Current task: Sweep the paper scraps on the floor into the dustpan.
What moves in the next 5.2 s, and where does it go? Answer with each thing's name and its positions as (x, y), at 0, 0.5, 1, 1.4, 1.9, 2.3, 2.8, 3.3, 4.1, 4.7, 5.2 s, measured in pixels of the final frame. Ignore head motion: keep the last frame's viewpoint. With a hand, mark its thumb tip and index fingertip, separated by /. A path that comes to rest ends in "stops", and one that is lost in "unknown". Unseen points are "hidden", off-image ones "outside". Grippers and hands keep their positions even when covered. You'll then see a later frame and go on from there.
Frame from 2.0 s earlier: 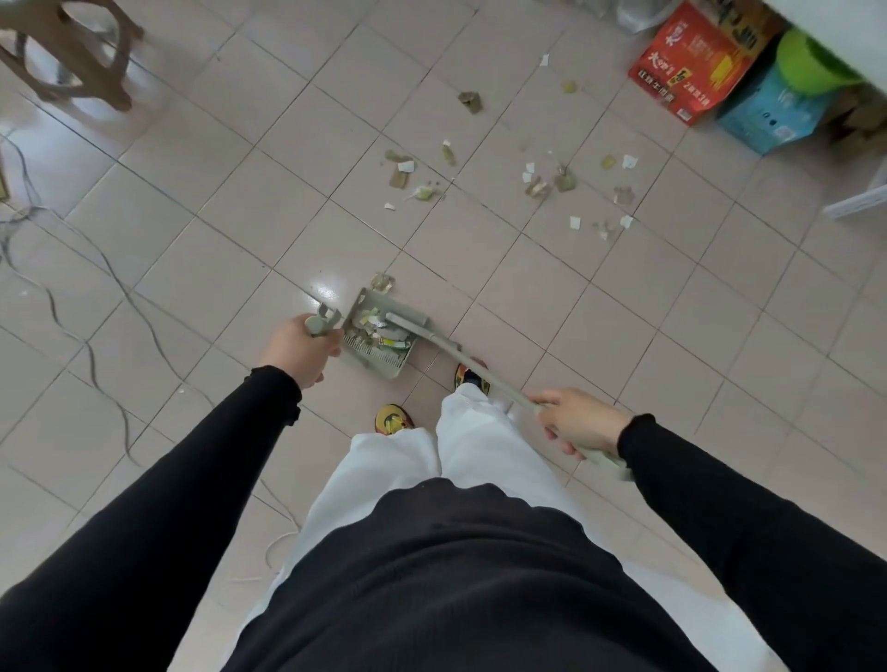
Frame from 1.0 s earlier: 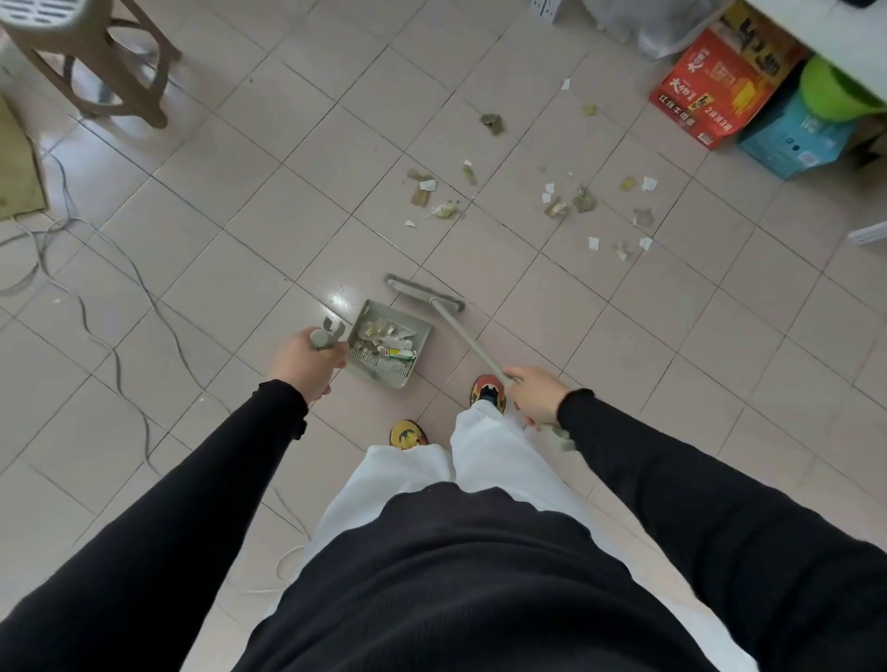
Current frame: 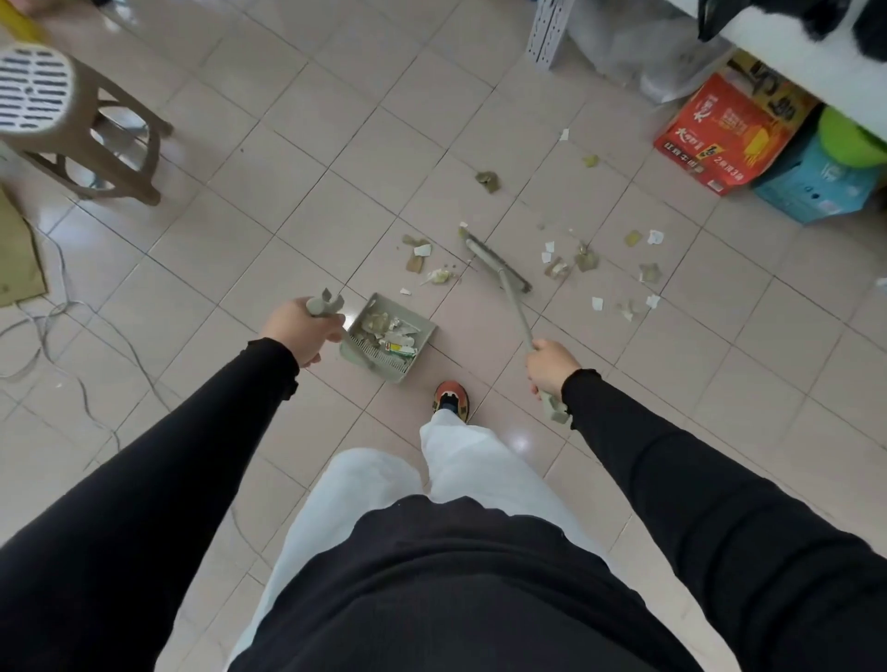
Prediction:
gray-green long-handled broom: (516, 305) (460, 348) (454, 333) (451, 241) (447, 272) (444, 296) (515, 195) (535, 171) (533, 209) (561, 222) (601, 303)
gray-green long-handled dustpan: (389, 338) (378, 319) (370, 309) (379, 284) (381, 280) (379, 288) (416, 259) (449, 237) (467, 233) (514, 234) (525, 289)
left hand: (339, 316)/(336, 317) (331, 301)/(329, 306) (322, 308)/(324, 311) (329, 272)/(331, 279) (334, 277)/(334, 283) (337, 281)/(338, 285) (374, 255)/(375, 259) (416, 237)/(416, 244) (431, 241)/(432, 245) (460, 260)/(465, 251) (481, 303)/(480, 296)
right hand: (533, 363)/(525, 358) (530, 412)/(506, 386) (524, 395)/(503, 372) (479, 280)/(471, 276) (516, 311)/(498, 296) (498, 325)/(482, 314) (567, 248)/(557, 232) (564, 201)/(550, 207) (582, 257)/(566, 244) (633, 260)/(604, 253) (683, 359)/(654, 333)

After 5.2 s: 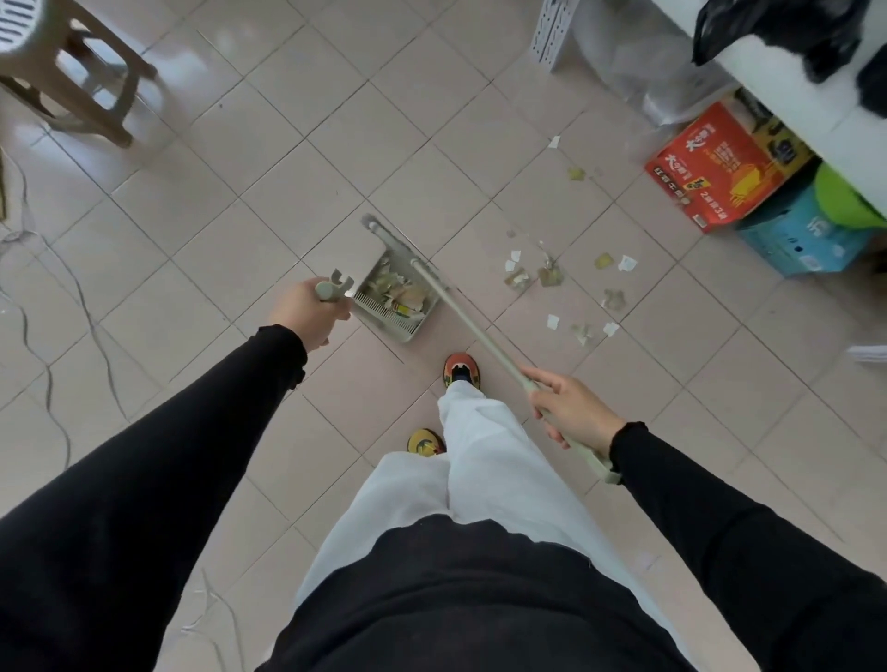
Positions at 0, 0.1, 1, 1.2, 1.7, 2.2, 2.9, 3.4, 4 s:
gray-green long-handled broom: (471, 326) (490, 335) (804, 465) (804, 476) (807, 510) (740, 475) (731, 476) (822, 466) (804, 356)
gray-green long-handled dustpan: (396, 296) (410, 313) (663, 441) (688, 461) (706, 467) (681, 466) (671, 463) (713, 451) (761, 403)
left hand: (341, 304)/(347, 296) (349, 321)/(354, 315) (615, 442)/(617, 446) (649, 456)/(644, 454) (659, 470)/(659, 465) (641, 460)/(631, 457) (628, 474)/(624, 464) (665, 457)/(673, 454) (729, 392)/(724, 389)
right hand: (535, 400)/(523, 367) (548, 416)/(538, 381) (850, 549)/(825, 510) (842, 547)/(814, 512) outside/(860, 564) (820, 543)/(773, 518) (799, 539)/(758, 513) outside/(867, 512) (848, 402)/(814, 391)

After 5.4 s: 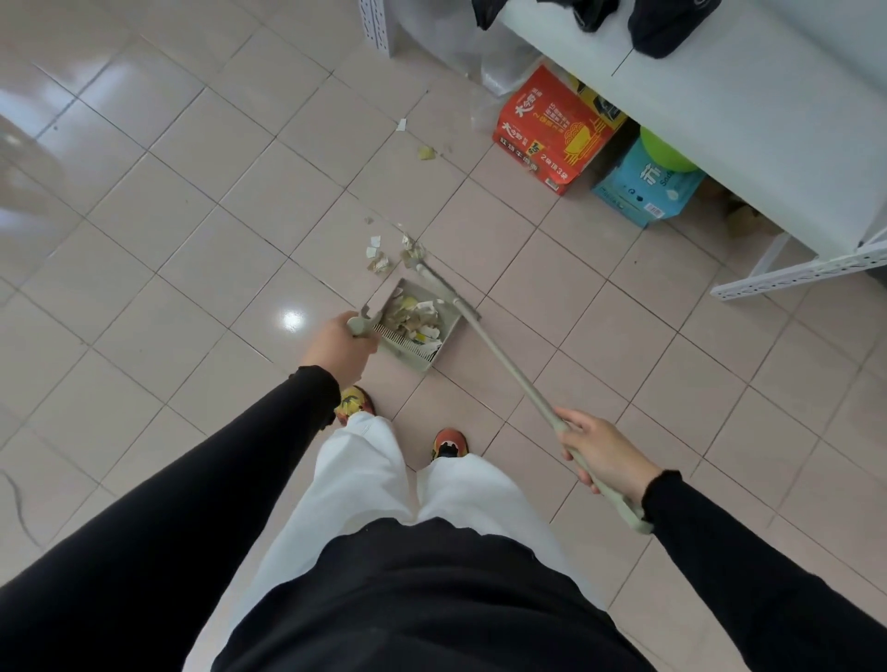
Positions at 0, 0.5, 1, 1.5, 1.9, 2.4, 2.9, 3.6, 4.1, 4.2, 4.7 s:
gray-green long-handled broom: (504, 360) (380, 287) (339, 312) (330, 310) (328, 262) (312, 268) (322, 277) (380, 254) (428, 249) (418, 263) (403, 264)
gray-green long-handled dustpan: (416, 324) (294, 300) (264, 288) (270, 302) (264, 304) (253, 299) (246, 297) (282, 274) (331, 251) stops
left hand: (370, 338)/(372, 327) (234, 296)/(240, 296) (206, 290)/(215, 290) (209, 313)/(219, 310) (195, 314)/(199, 309) (184, 296)/(185, 296) (180, 301)/(182, 299) (221, 273)/(227, 269) (285, 233)/(290, 236) stops
right hand: (565, 434)/(548, 408) (415, 343)/(409, 332) (402, 381)/(401, 358) (361, 360)/(360, 353) (368, 335)/(359, 330) (334, 306)/(340, 305) (363, 327)/(357, 317) (427, 314)/(424, 293) (455, 287)/(450, 285) (462, 299)/(452, 295) (436, 311)/(429, 301)

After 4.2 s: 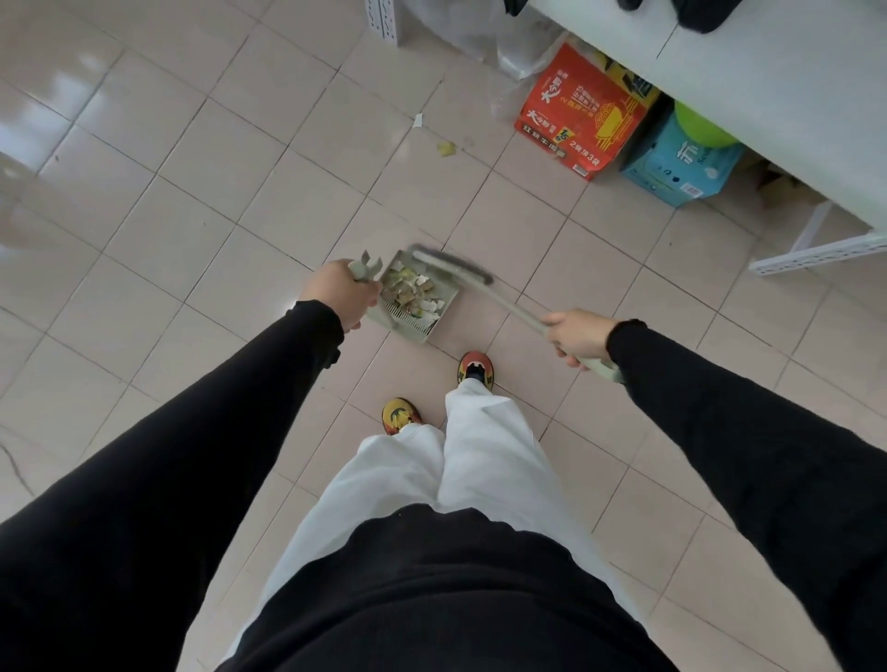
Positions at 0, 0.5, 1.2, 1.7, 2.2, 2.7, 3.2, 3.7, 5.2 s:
gray-green long-handled broom: (500, 299) (487, 303) (503, 198) (514, 4) (530, 76) (561, 86) (554, 116) (516, 146) (588, 308)
gray-green long-handled dustpan: (416, 295) (412, 297) (407, 218) (461, 99) (478, 78) (474, 101) (475, 110) (459, 165) (538, 312)
left hand: (370, 285)/(372, 286) (366, 290)/(368, 289) (354, 223)/(354, 226) (409, 105)/(410, 106) (422, 97)/(427, 92) (425, 98)/(426, 99) (426, 111)/(427, 114) (406, 156)/(405, 157) (491, 315)/(485, 315)
right hand: (556, 336)/(537, 328) (532, 352)/(515, 338) (568, 261)/(555, 243) (562, 50)/(545, 44) (597, 108)/(573, 107) (607, 132)/(593, 129) (632, 148)/(608, 147) (571, 181)/(549, 179) (655, 340)/(626, 328)

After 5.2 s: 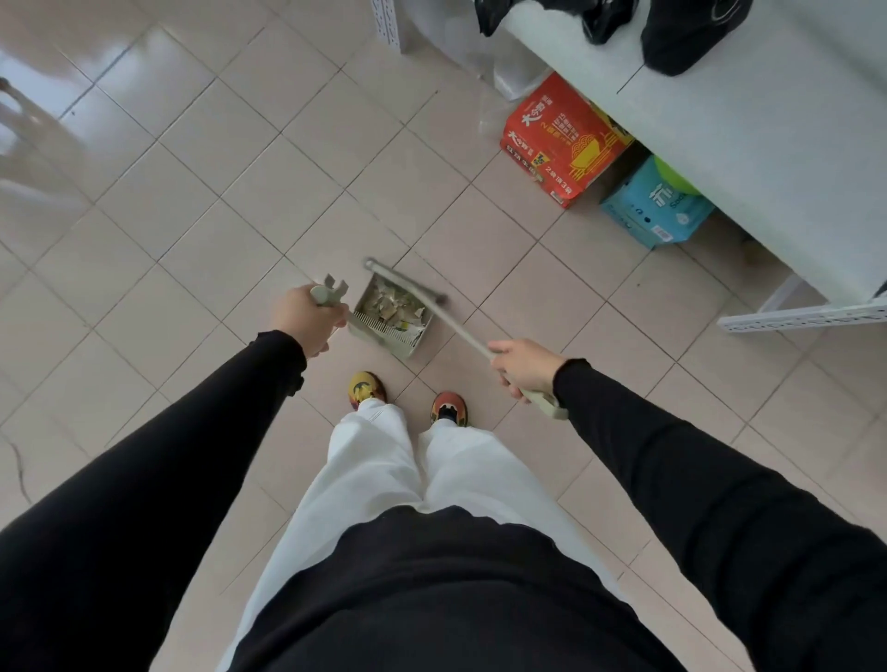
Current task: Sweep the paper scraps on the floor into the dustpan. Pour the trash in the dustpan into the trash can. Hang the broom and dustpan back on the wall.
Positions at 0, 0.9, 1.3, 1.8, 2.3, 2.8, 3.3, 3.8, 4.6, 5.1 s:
gray-green long-handled broom: (446, 319) (605, 489) outside outside outside outside outside outside outside hidden
gray-green long-handled dustpan: (394, 313) (505, 461) (757, 611) outside outside outside outside outside outside outside
left hand: (338, 307)/(338, 307) (485, 455)/(482, 431) (714, 600)/(732, 581) outside outside outside outside outside outside outside
right hand: (500, 361)/(488, 346) (608, 604)/(609, 562) outside outside outside outside outside outside outside unknown

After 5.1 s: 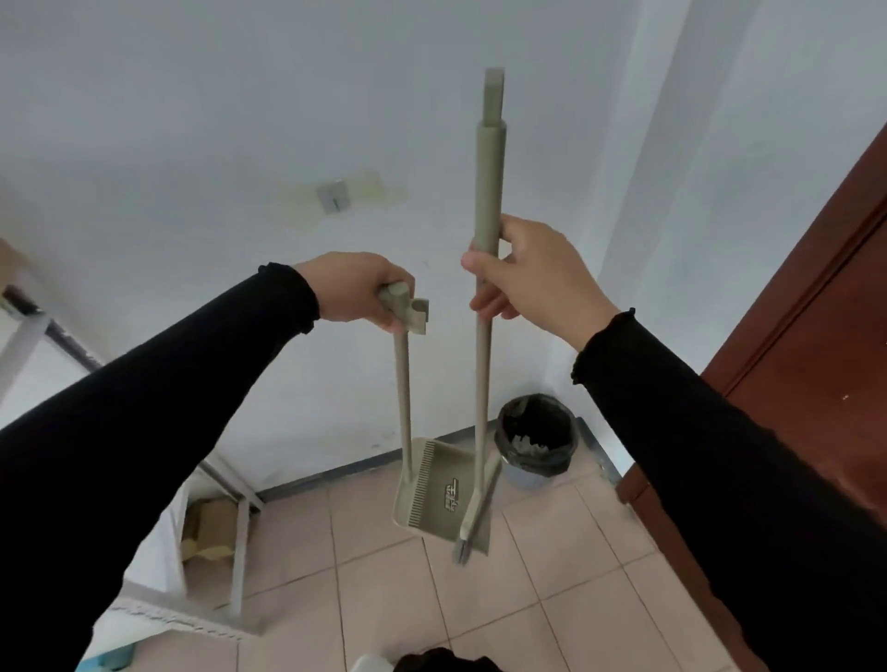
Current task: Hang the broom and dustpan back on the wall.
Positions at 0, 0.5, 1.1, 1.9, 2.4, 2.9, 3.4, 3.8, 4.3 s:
gray-green long-handled broom: (484, 333) (349, 307) (309, 272) (359, 228) (342, 247) (343, 251) (352, 264) (354, 268) (353, 273)
gray-green long-handled dustpan: (438, 488) (381, 462) (309, 396) (386, 388) (387, 392) (384, 382) (375, 369) (366, 369) (373, 357)
left hand: (400, 330)/(395, 316) (338, 315)/(341, 293) (322, 255)/(305, 253) (367, 252)/(349, 236) (358, 271)/(354, 254) (357, 266)/(354, 253) (364, 286)/(364, 274) stops
right hand: (466, 254)/(472, 257) (322, 245)/(334, 243) (325, 264)/(348, 230) (353, 314)/(350, 310) (342, 315)/(341, 305) (343, 302)/(345, 296) (352, 315)/(359, 304) stops

